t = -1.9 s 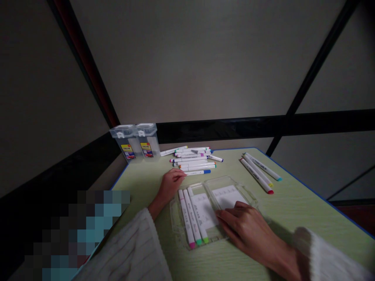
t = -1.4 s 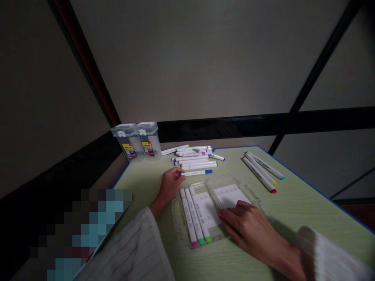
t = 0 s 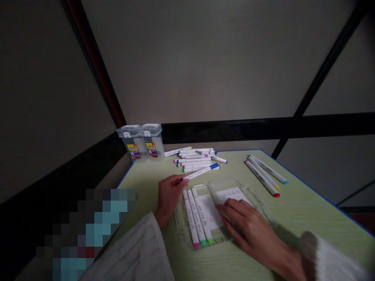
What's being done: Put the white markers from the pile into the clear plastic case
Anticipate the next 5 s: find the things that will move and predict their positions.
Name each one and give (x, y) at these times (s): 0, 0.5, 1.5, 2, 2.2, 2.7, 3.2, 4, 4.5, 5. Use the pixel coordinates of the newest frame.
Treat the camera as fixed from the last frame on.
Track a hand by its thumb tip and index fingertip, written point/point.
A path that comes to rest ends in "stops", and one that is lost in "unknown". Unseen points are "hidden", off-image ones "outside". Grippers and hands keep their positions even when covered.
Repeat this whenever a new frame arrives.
white marker with blue caps: (200, 173) (207, 180) (213, 184) (215, 185) (216, 184) (215, 181) (203, 185) (205, 190) (203, 190) (201, 191)
left hand: (187, 181)/(188, 176) (194, 190)/(194, 185) (201, 193)/(202, 188) (202, 194)/(203, 191) (203, 194)/(205, 192) (206, 197)/(207, 194) (209, 206)/(202, 180) (212, 212)/(196, 174) (212, 211)/(186, 170) (214, 210)/(182, 170)
right hand: (225, 218)/(214, 212) (212, 215)/(202, 190) (212, 221)/(203, 194) (213, 220)/(204, 193) (213, 221)/(204, 193) (214, 220)/(203, 193) (215, 219)/(201, 197) (215, 222)/(200, 201) (217, 222)/(201, 200) (219, 222)/(201, 202)

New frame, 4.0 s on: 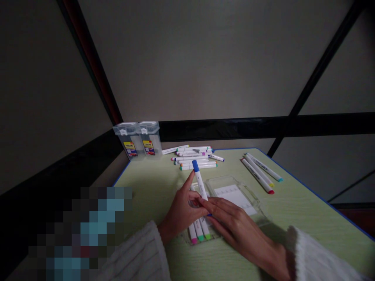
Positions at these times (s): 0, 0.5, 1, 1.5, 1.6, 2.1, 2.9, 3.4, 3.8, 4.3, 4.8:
white marker with blue caps: (202, 187) (200, 187) (198, 188) (198, 188) (198, 188) (199, 189) (200, 193) (201, 199) (201, 204) (201, 207) (201, 208)
left hand: (209, 209)/(193, 172) (209, 208)/(184, 167) (210, 207)/(180, 167) (209, 208)/(181, 167) (209, 208)/(181, 167) (209, 207)/(184, 167) (203, 195)/(188, 168) (187, 182)/(191, 174) (188, 182)/(193, 178) (187, 185)/(193, 182) (188, 189)/(194, 184)
right hand: (211, 219)/(197, 198) (213, 219)/(198, 197) (215, 219)/(198, 199) (217, 220)/(199, 201) (216, 220)/(199, 201) (216, 220)/(199, 201) (211, 220)/(201, 197) (209, 237)/(203, 208) (209, 242)/(203, 212) (207, 246)/(202, 215) (205, 245)/(203, 218)

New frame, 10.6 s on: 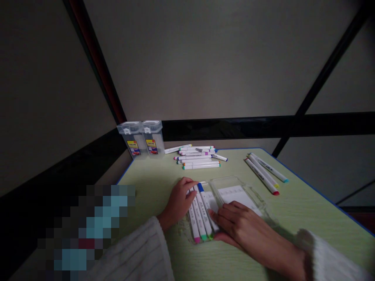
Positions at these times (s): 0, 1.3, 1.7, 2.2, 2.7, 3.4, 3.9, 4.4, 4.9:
left hand: (195, 192)/(200, 183) (197, 193)/(206, 188) (197, 193)/(206, 189) (197, 192)/(206, 188) (197, 192)/(206, 189) (197, 192)/(205, 188) (196, 192)/(204, 187) (196, 192)/(204, 187) (194, 192)/(200, 187)
right hand: (215, 240)/(210, 219) (218, 247)/(212, 227) (219, 245)/(213, 229) (221, 246)/(215, 235) (220, 246)/(215, 236) (220, 246)/(215, 235) (220, 247)/(216, 237) (220, 247)/(214, 235) (219, 244)/(213, 230)

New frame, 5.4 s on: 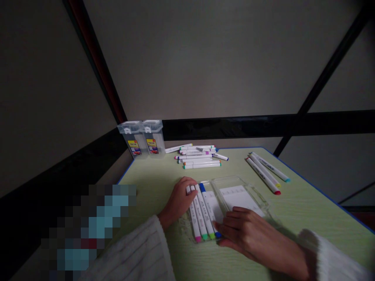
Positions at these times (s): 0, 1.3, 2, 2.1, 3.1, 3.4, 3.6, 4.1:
left hand: (194, 192)/(199, 187) (193, 183)/(196, 186) (184, 174)/(187, 175) (184, 174)/(187, 175) (185, 174)/(188, 166) (186, 175)/(189, 169) (187, 176)/(190, 172) (189, 176)/(190, 174)

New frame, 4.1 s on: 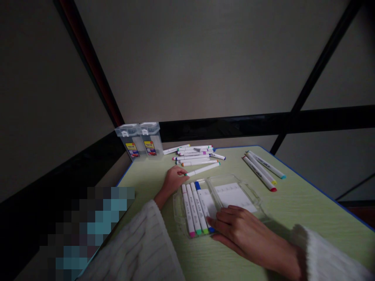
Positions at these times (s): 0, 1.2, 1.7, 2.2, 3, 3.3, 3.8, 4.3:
left hand: (187, 177)/(188, 174) (187, 174)/(185, 171) (186, 170)/(184, 171) (185, 168)/(184, 172) (183, 166)/(182, 176) stops
right hand: (215, 236)/(208, 227) (215, 236)/(210, 230) (215, 236)/(212, 231) (215, 237)/(212, 232) (215, 236)/(212, 232) (215, 236)/(213, 231) (215, 240)/(208, 228) (213, 237)/(221, 239)

